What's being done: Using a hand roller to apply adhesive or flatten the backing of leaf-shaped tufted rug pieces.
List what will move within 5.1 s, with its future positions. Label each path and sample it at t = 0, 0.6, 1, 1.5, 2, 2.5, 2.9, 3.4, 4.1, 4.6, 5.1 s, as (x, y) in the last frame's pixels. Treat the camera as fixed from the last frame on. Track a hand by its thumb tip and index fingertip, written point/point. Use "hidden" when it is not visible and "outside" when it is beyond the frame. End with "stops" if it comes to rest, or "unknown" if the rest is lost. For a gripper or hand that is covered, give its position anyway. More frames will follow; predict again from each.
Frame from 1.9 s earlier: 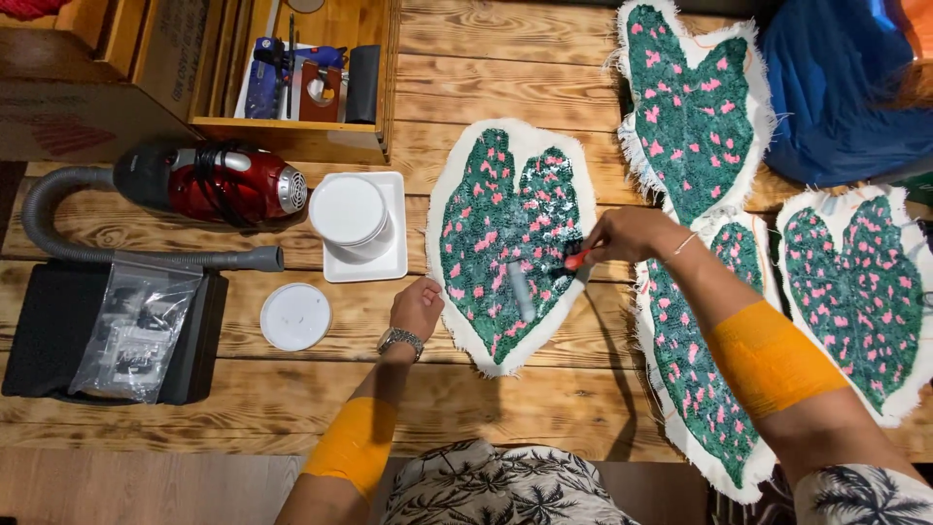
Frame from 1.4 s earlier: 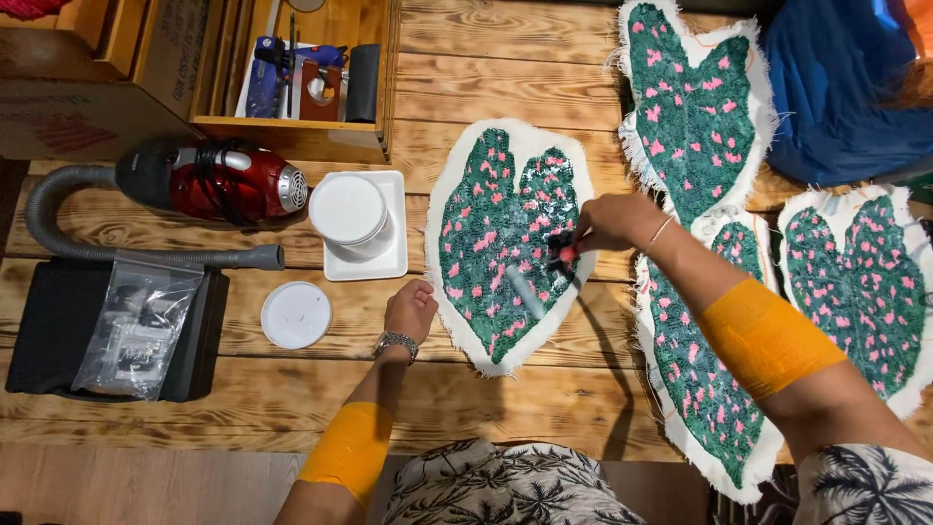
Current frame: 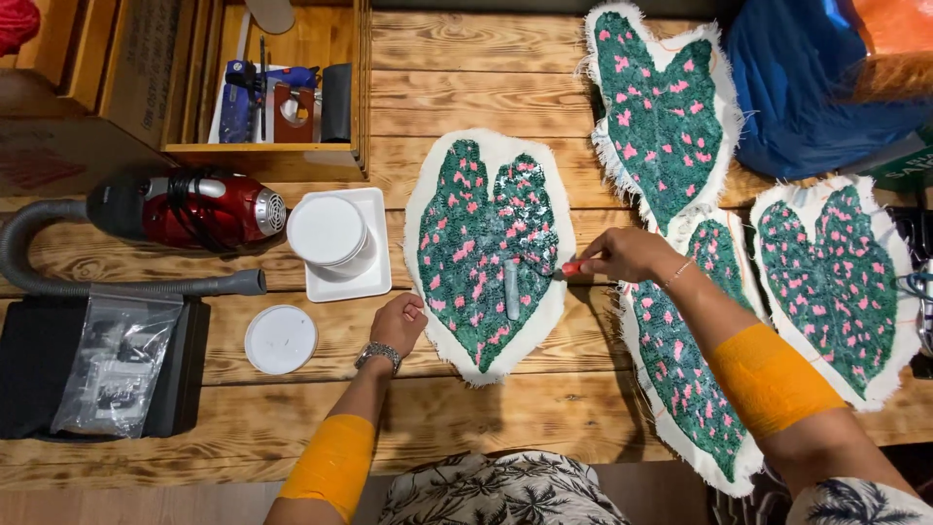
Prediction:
small paint roller with red handle: (512, 289) (521, 266) (518, 233) (513, 214) (518, 204) (522, 231) (512, 210) (538, 198) (537, 194) (495, 180) (508, 177)
green and pink leaf-shaped tufted rug piece: (487, 255) (487, 255) (487, 255) (472, 251) (479, 247) (490, 263) (501, 258) (508, 270) stops
left hand: (423, 316)/(420, 309) (419, 319)/(417, 309) (419, 319)/(421, 309) (423, 322)/(425, 314) (446, 333)/(449, 326) (503, 344)/(502, 348) (458, 171)/(455, 158) (455, 160)/(452, 164) (453, 169)/(450, 175) stops
right hand: (584, 271)/(582, 262) (557, 352)/(549, 312) (519, 316)/(522, 280) (517, 291)/(518, 258) (530, 277)/(529, 251) (573, 286)/(578, 273) (566, 242)/(565, 232) (575, 215)/(592, 228) (588, 189)/(586, 185) (551, 192)/(549, 188) (548, 183)/(559, 180)

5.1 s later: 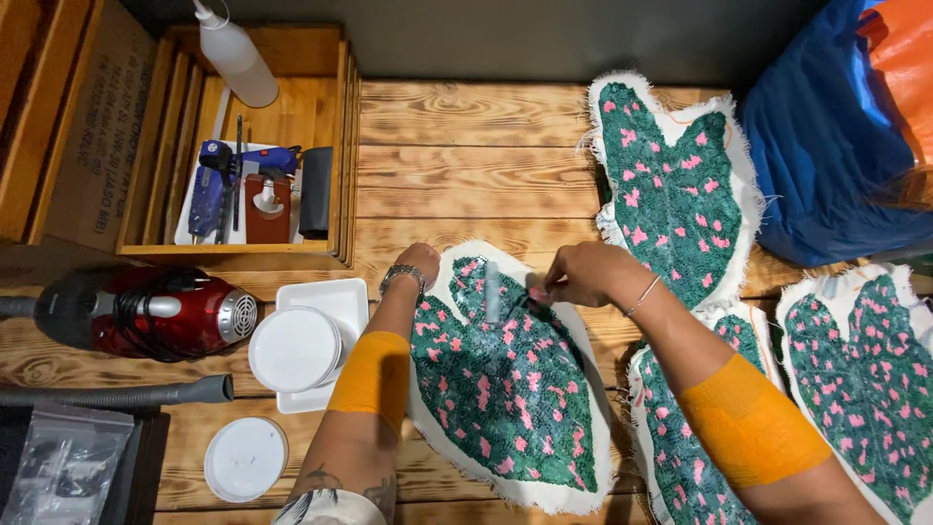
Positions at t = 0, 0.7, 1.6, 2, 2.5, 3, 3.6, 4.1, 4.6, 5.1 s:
small paint roller with red handle: (493, 292) (473, 302) (459, 316) (455, 313) (455, 302) (434, 298) (467, 282) (486, 285) (457, 284) (448, 279)
left hand: (436, 254)/(436, 260) (435, 254)/(439, 259) (432, 255)/(438, 258) (434, 255)/(437, 258) (433, 254)/(437, 257) (431, 253)/(436, 254) (457, 242)/(452, 247) (458, 243)/(448, 244) stops
right hand: (536, 304)/(549, 294) (547, 275)/(531, 266) (539, 299)/(528, 290) (535, 313)/(525, 303) (531, 326)/(520, 317) (504, 335)/(495, 327) (531, 317)/(523, 308) (554, 313)/(545, 305) (527, 288)/(526, 277) (518, 290)/(527, 289)

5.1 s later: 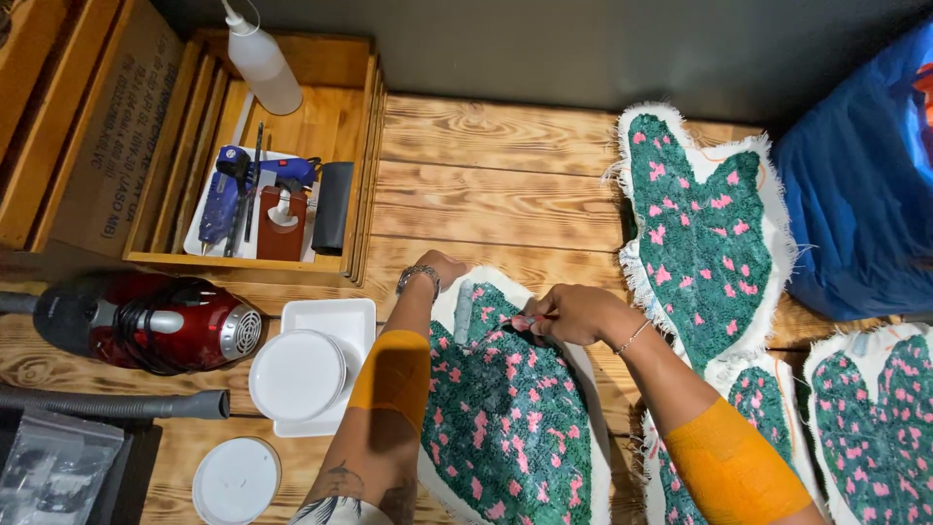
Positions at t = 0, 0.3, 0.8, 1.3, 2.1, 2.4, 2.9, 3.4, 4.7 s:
small paint roller with red handle: (464, 312) (461, 313) (476, 312) (493, 319) (496, 318) (528, 353) (542, 376) (556, 417) (526, 330)
left hand: (472, 269)/(458, 269) (471, 268)/(456, 268) (470, 269)/(457, 268) (468, 270)/(456, 272) (470, 267)/(454, 268) (470, 269)/(454, 268) (471, 268)/(459, 269) (471, 267)/(461, 268) (506, 265)/(495, 265)
right hand: (538, 331)/(546, 328) (538, 330)/(542, 324) (544, 354)/(534, 343) (554, 380)/(542, 365) (553, 384)/(544, 367) (581, 426)/(573, 409) (590, 462)/(588, 445) outside/(613, 504) (545, 426)/(541, 399)

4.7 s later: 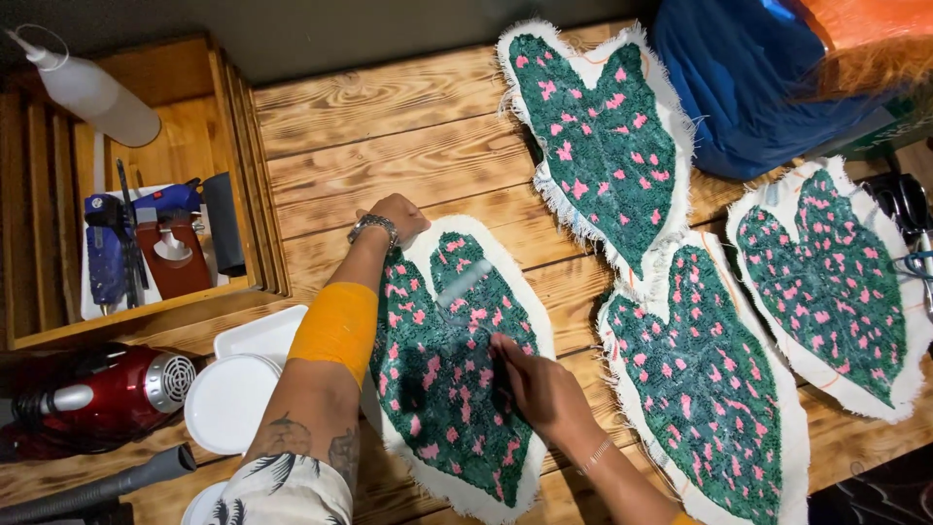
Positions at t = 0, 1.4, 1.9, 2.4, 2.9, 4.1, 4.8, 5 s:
small paint roller with red handle: (464, 283) (236, 454) (232, 412) (195, 446) (287, 403) (518, 492) (530, 467) (536, 447)
left hand: (432, 228)/(421, 232) (375, 431)/(380, 421) (347, 430)/(351, 426) (320, 451)/(326, 452) (339, 447)/(345, 445) (507, 508)/(505, 506) stops
right hand: (507, 366)/(497, 342) (365, 520)/(365, 485) (352, 491)/(346, 455) (361, 487)/(336, 500) (436, 458)/(407, 494) (624, 508)/(615, 476) (634, 482)/(622, 452) (636, 469)/(625, 437)

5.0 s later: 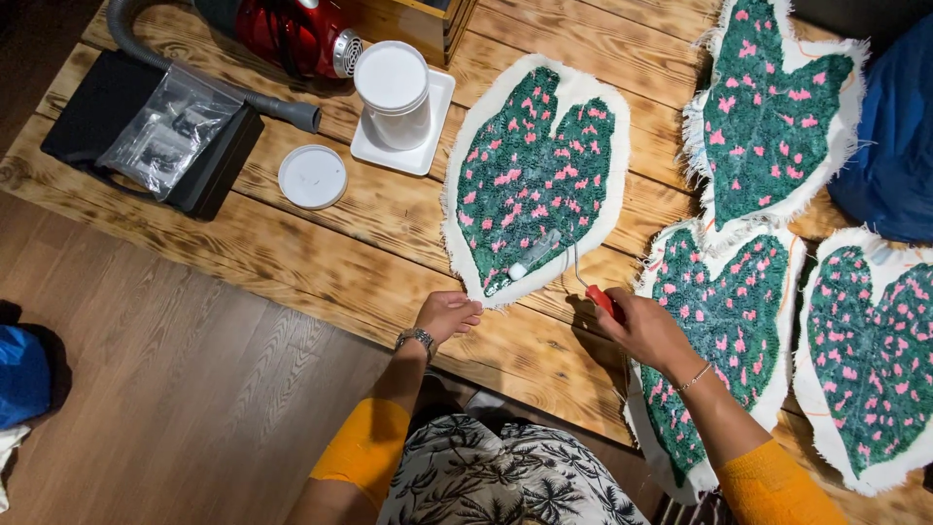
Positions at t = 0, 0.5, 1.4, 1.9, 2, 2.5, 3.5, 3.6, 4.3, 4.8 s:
small paint roller with red handle: (535, 254) (518, 250) (509, 238) (536, 208) (538, 212) (543, 251) (576, 235) (584, 229) (616, 206) (629, 182)
right hand: (599, 313)/(606, 297) (579, 310)/(586, 299) (570, 300)/(577, 292) (583, 272)/(595, 272) (587, 274)/(599, 276) (609, 309)/(613, 297) (635, 297)/(643, 284) (638, 295)/(647, 285) (660, 274)/(672, 273) (666, 247)/(679, 247)

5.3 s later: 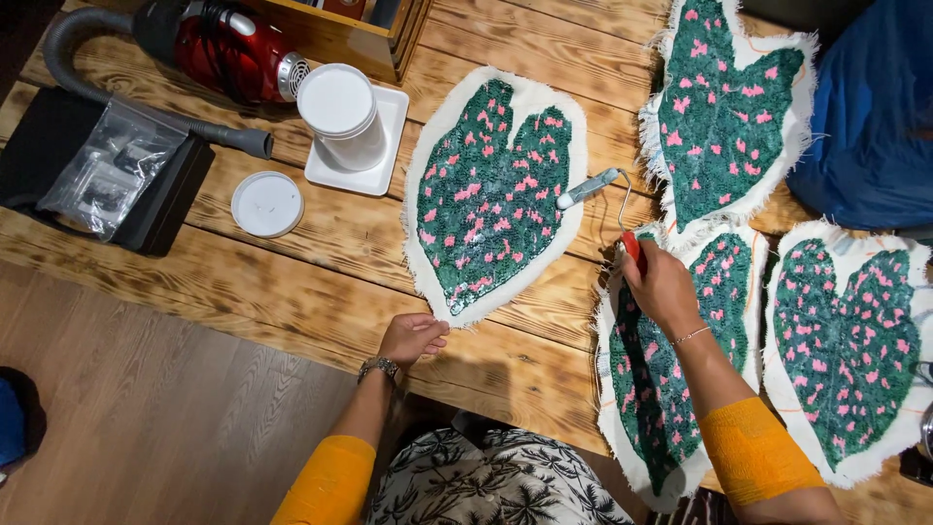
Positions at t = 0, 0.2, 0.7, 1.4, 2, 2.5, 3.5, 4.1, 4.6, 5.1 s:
small paint roller with red handle: (588, 188) (588, 190) (579, 183) (571, 207) (578, 180) (569, 140) (558, 109) (491, 112) (487, 105) (485, 84)
left hand: (445, 324)/(447, 328) (446, 324)/(447, 327) (446, 323)/(447, 327) (445, 322)/(446, 326) (445, 322)/(446, 325) (443, 322)/(445, 325) (441, 324)/(442, 330) (400, 268)/(405, 265) (389, 254)/(398, 255) (391, 245)/(400, 254)
right hand: (623, 256)/(638, 258) (624, 260)/(637, 260) (614, 259)/(627, 250) (617, 277)/(628, 262) (618, 255)/(629, 243) (610, 212)/(621, 197) (598, 176)/(609, 164) (553, 167)/(554, 144) (549, 156)/(547, 136) (545, 136)/(544, 120)

